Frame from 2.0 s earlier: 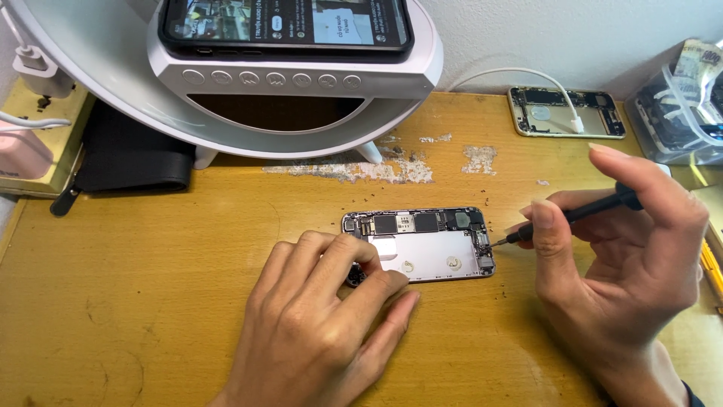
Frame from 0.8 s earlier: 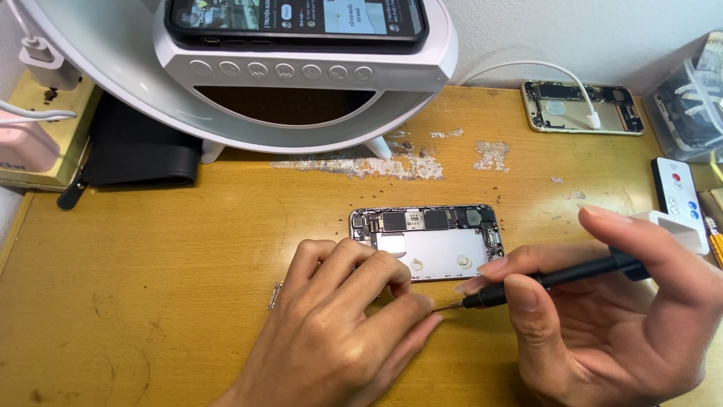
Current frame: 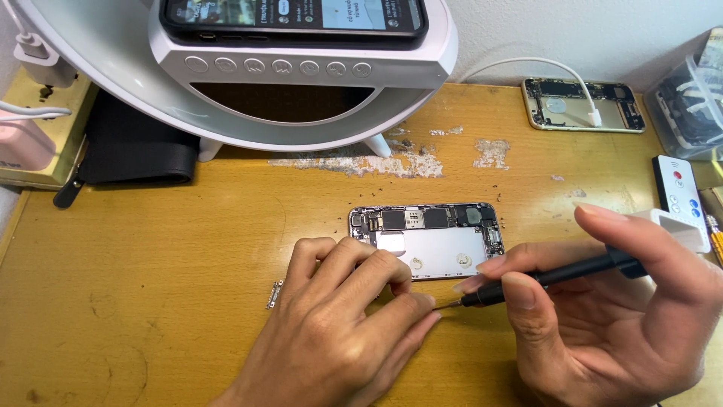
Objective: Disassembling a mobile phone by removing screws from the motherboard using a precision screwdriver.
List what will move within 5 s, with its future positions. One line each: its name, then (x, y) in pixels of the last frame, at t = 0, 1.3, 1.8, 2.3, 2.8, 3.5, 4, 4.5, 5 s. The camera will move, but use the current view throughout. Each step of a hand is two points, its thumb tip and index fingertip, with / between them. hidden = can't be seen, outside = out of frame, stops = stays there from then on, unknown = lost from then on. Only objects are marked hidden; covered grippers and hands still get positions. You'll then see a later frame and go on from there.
black precision screwdriver: (544, 277) (598, 219) (596, 217) (599, 218) (601, 219) (600, 219) (593, 221) (585, 222) (586, 218)
left hand: (442, 302)/(409, 315) (428, 288)/(411, 294) (427, 286)/(412, 296) (418, 285)/(410, 294) (419, 285)/(410, 294) stops
right hand: (515, 267)/(596, 220) (565, 197)/(644, 162) (563, 196)/(635, 161) (566, 197)/(639, 162) (567, 198)/(641, 163) (566, 198)/(637, 167) (559, 199)/(632, 164) (520, 213)/(599, 176) (533, 221)/(615, 175)

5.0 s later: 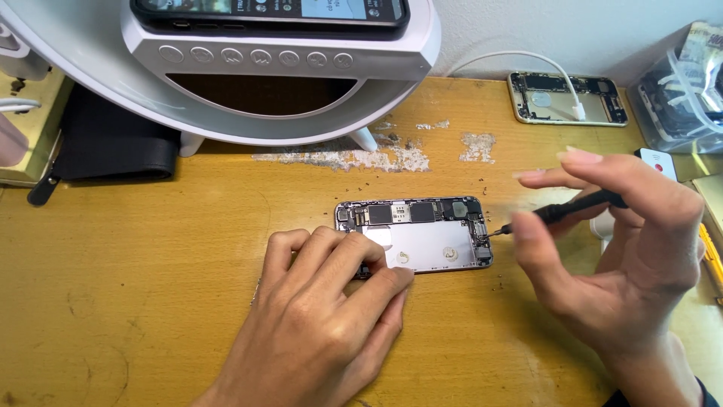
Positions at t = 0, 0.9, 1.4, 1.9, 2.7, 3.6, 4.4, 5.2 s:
black precision screwdriver: (565, 209) (580, 169) (585, 175) (529, 241) (520, 250) (515, 262) (519, 259) (585, 206)
left hand: (401, 277)/(397, 284) (397, 279)/(394, 283) (401, 276)/(397, 280) (415, 276)/(398, 258) (403, 273)/(390, 274) (397, 269)/(384, 283) (401, 272)/(381, 284) (403, 271)/(373, 288)
right hand: (515, 212)/(592, 165) (541, 160)/(626, 131) (540, 166)/(634, 137) (492, 242)/(566, 190) (487, 244)/(564, 200) (474, 255)/(555, 220) (480, 251)/(561, 213) (546, 185)/(632, 142)

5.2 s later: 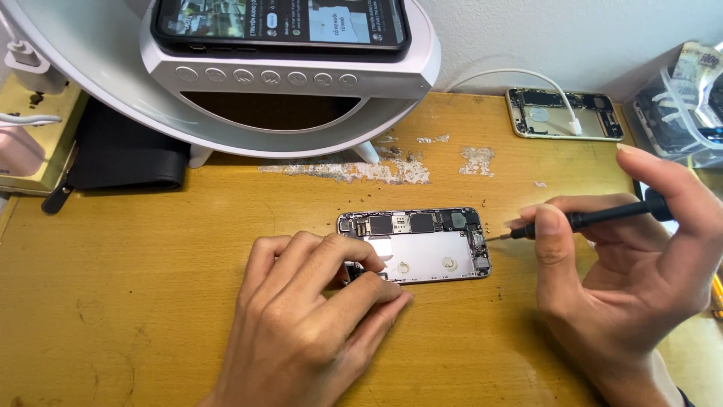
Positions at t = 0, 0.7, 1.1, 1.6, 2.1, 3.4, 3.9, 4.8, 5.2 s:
black precision screwdriver: (581, 219) (573, 226) (568, 227) (566, 230) (567, 226) (504, 280) (503, 282) (511, 269) (511, 270)
right hand: (543, 198)/(624, 160) (540, 204)/(613, 170) (535, 215)/(590, 190) (509, 219)/(581, 199) (510, 215)/(584, 184) (447, 279)/(551, 219) (445, 280)/(548, 231) (462, 264)/(559, 202) (461, 267)/(557, 206)

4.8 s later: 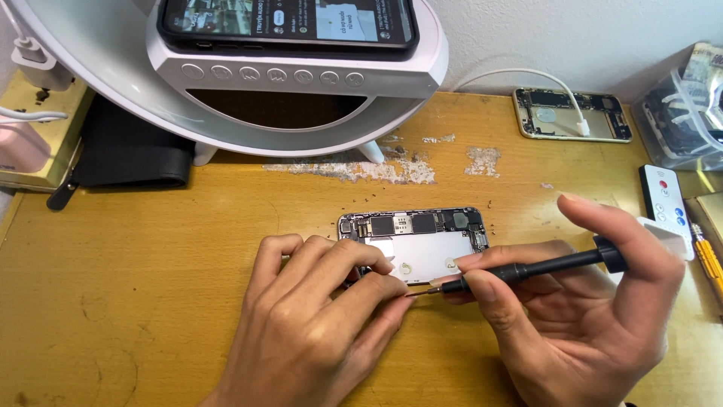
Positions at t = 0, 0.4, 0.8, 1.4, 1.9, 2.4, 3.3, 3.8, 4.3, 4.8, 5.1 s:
black precision screwdriver: (520, 272) (519, 273) (520, 273) (520, 274) (554, 260) (575, 226) (566, 222) (562, 206) (581, 204) (583, 191) (590, 191)
left hand: (407, 283)/(392, 293) (408, 285)/(393, 295) (412, 284)/(394, 289) (412, 281)/(392, 293) (415, 281)/(398, 279) (404, 275)/(400, 272) (398, 276)/(401, 270) (399, 276)/(398, 271) (397, 275)/(397, 271) (397, 277)/(393, 281) (401, 280)/(395, 283)
right hand: (469, 267)/(569, 205) (468, 269)/(567, 209) (469, 269)/(569, 215) (469, 268)/(568, 218) (499, 242)/(608, 212) (532, 212)/(632, 172) (521, 220)/(597, 175) (531, 206)/(577, 156) (534, 201)/(652, 142) (537, 187)/(633, 137) (545, 182)/(646, 138)

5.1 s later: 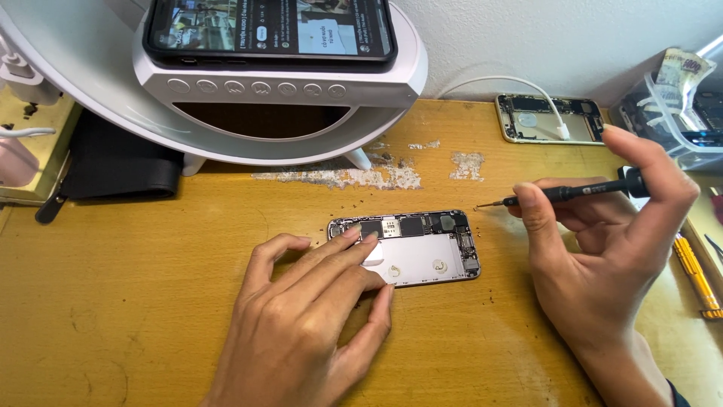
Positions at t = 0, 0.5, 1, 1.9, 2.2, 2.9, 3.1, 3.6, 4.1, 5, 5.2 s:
black precision screwdriver: (563, 193) (556, 203) (555, 201) (556, 204) (557, 205) (536, 230) (541, 228) (535, 230) (539, 226) (560, 198) (571, 202)
right hand: (521, 186)/(611, 143) (525, 189)/(583, 142) (523, 188)/(579, 143) (524, 192)/(581, 148) (523, 192)/(580, 150) (498, 232)/(540, 183) (492, 227)/(549, 184) (491, 226)/(546, 182) (500, 228)/(557, 173) (523, 193)/(602, 150) (534, 191)/(623, 151)

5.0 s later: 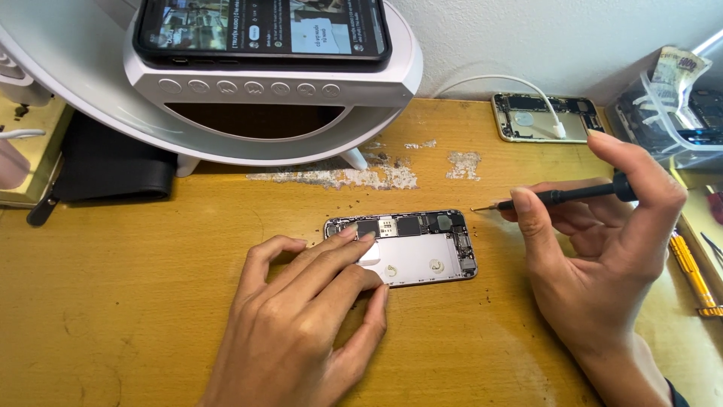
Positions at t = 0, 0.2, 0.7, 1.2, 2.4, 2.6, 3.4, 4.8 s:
black precision screwdriver: (556, 197) (567, 201) (554, 198) (550, 198) (526, 218) (532, 212) (552, 212) (488, 246)
left hand: (378, 283)/(374, 287) (380, 283)/(376, 287) (378, 283)/(375, 284) (379, 284)/(373, 284) (377, 285)/(373, 290) (380, 286)/(374, 287) (403, 299)/(357, 342) (401, 302)/(384, 305)
right hand: (519, 192)/(598, 148) (530, 190)/(619, 149) (518, 179)/(585, 148) (517, 177)/(578, 153) (490, 225)/(532, 171) (500, 218)/(545, 163) (517, 204)/(589, 158) (463, 245)/(508, 180)

